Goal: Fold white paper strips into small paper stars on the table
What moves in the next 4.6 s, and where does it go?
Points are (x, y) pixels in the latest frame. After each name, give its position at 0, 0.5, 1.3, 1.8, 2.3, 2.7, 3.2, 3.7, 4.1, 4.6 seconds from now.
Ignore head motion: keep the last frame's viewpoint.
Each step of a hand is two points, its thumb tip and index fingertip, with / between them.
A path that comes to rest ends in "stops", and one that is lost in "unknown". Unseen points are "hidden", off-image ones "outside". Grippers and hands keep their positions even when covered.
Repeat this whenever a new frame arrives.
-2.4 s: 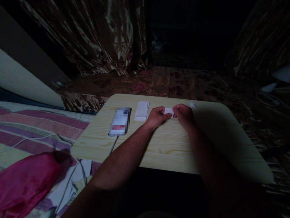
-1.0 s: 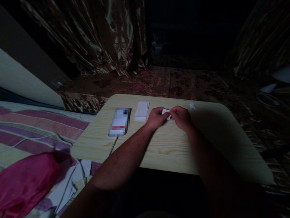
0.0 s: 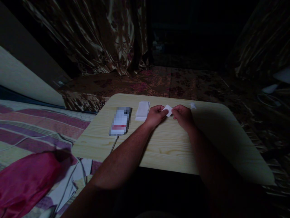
left hand: (169, 111)/(166, 113) (169, 111)/(166, 113) (169, 110)/(167, 113) (169, 110)/(166, 113) (170, 111)/(166, 114) (170, 111)/(166, 114) (169, 110)/(165, 113) (169, 110)/(168, 110) (166, 108)/(164, 107) (166, 110)/(164, 107)

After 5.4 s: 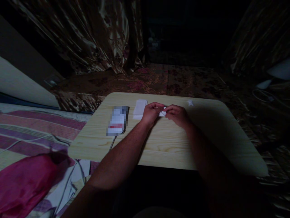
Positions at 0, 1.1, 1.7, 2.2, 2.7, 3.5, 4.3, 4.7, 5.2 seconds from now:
partly folded white paper: (163, 112) (167, 115) stops
left hand: (164, 108)/(163, 106) (167, 114)/(166, 108) (167, 116)/(166, 109) (167, 116)/(166, 110) (167, 116)/(166, 111) (170, 114)/(166, 111) (169, 112)/(166, 110) stops
right hand: (166, 115)/(164, 112) (168, 110)/(168, 111) (169, 111)/(170, 112) (168, 111)/(169, 112) stops

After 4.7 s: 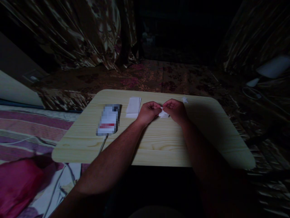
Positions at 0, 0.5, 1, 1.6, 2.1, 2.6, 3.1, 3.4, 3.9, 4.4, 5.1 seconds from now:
left hand: (163, 109)/(161, 108) (163, 108)/(160, 109) (161, 105)/(159, 106) stops

